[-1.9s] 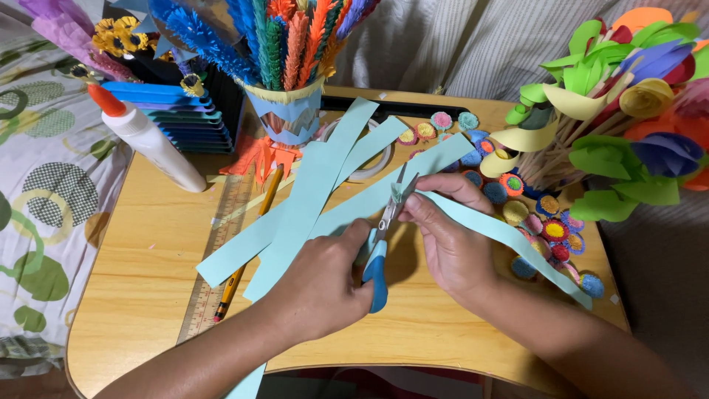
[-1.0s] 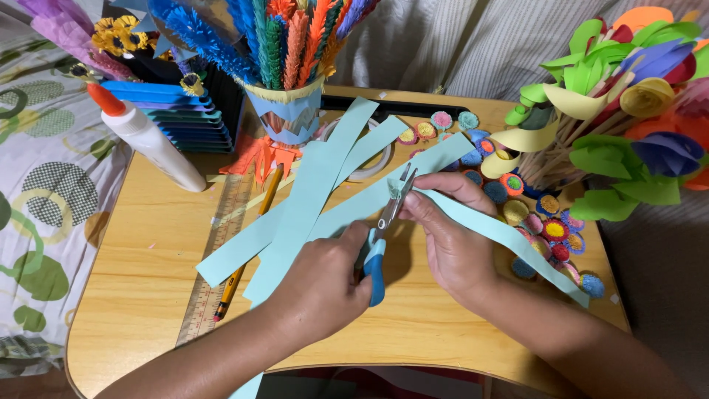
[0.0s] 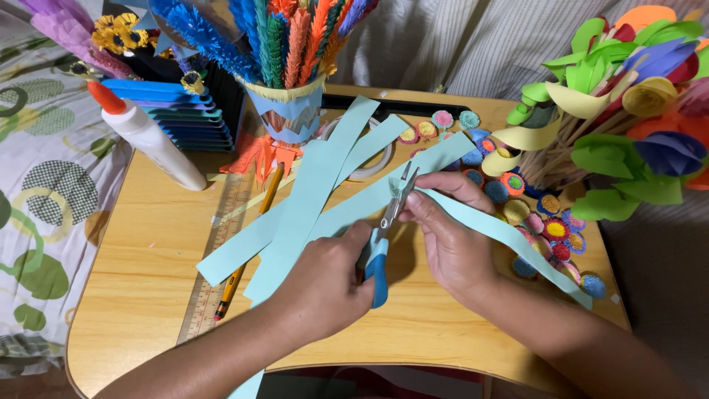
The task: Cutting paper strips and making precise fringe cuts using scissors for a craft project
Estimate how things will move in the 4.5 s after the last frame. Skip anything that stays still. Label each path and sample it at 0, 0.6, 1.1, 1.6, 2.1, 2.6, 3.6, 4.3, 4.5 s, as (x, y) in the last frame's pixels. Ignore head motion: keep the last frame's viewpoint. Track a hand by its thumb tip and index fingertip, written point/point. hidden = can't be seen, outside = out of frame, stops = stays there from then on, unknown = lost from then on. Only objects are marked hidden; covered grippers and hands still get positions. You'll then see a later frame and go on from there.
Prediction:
left hand: (366, 277)/(373, 249) (364, 276)/(380, 230) (366, 275)/(378, 241) (365, 276)/(378, 247) (366, 276)/(374, 251) (363, 276)/(367, 255) (362, 276)/(377, 232) (363, 275)/(370, 251) (365, 274)/(377, 242)

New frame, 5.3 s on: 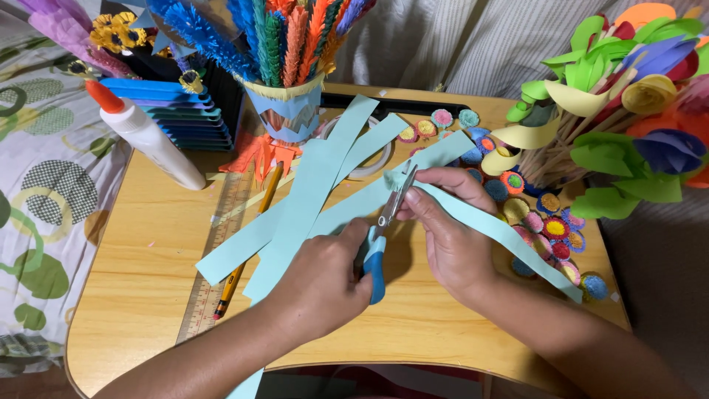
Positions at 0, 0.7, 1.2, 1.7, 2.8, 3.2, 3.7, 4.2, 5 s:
left hand: (363, 274)/(378, 232) (364, 274)/(367, 253) (362, 275)/(369, 252) (364, 274)/(371, 248) (362, 275)/(377, 248) (362, 277)/(371, 251) (363, 274)/(367, 254) (364, 276)/(377, 245) (363, 273)/(376, 248)

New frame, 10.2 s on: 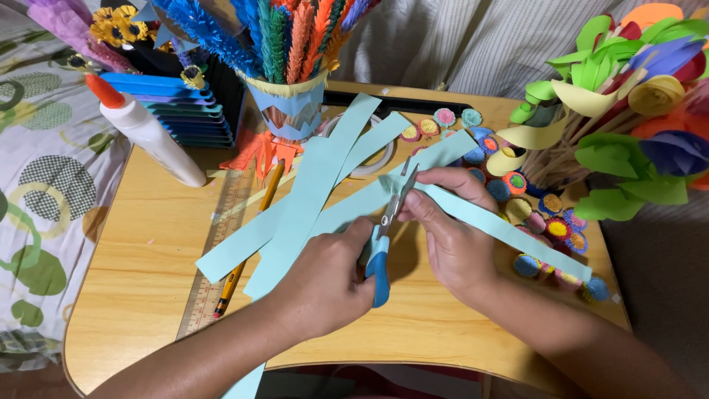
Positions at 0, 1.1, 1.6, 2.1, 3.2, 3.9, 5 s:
folded light blue paper strip: (489, 223) (491, 222) (490, 222) (495, 221) (501, 222) (519, 229) (517, 229)

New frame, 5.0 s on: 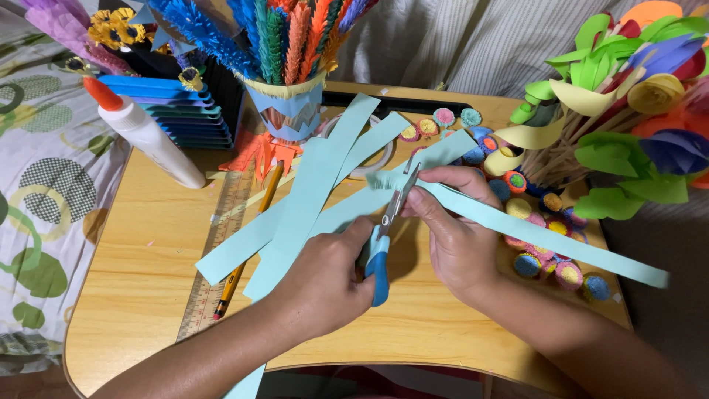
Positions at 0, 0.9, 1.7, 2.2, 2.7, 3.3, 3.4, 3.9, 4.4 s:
folded light blue paper strip: (517, 228) (512, 227) (506, 223) (510, 225) (514, 228) (524, 231) (525, 231) (530, 234) (532, 237)
left hand: (367, 275)/(382, 239) (369, 273)/(372, 249) (372, 276)/(386, 241) (370, 275)/(384, 242) (368, 273)/(373, 248) (366, 274)/(377, 252) (367, 275)/(380, 249) (367, 276)/(382, 245) (370, 277)/(370, 253)

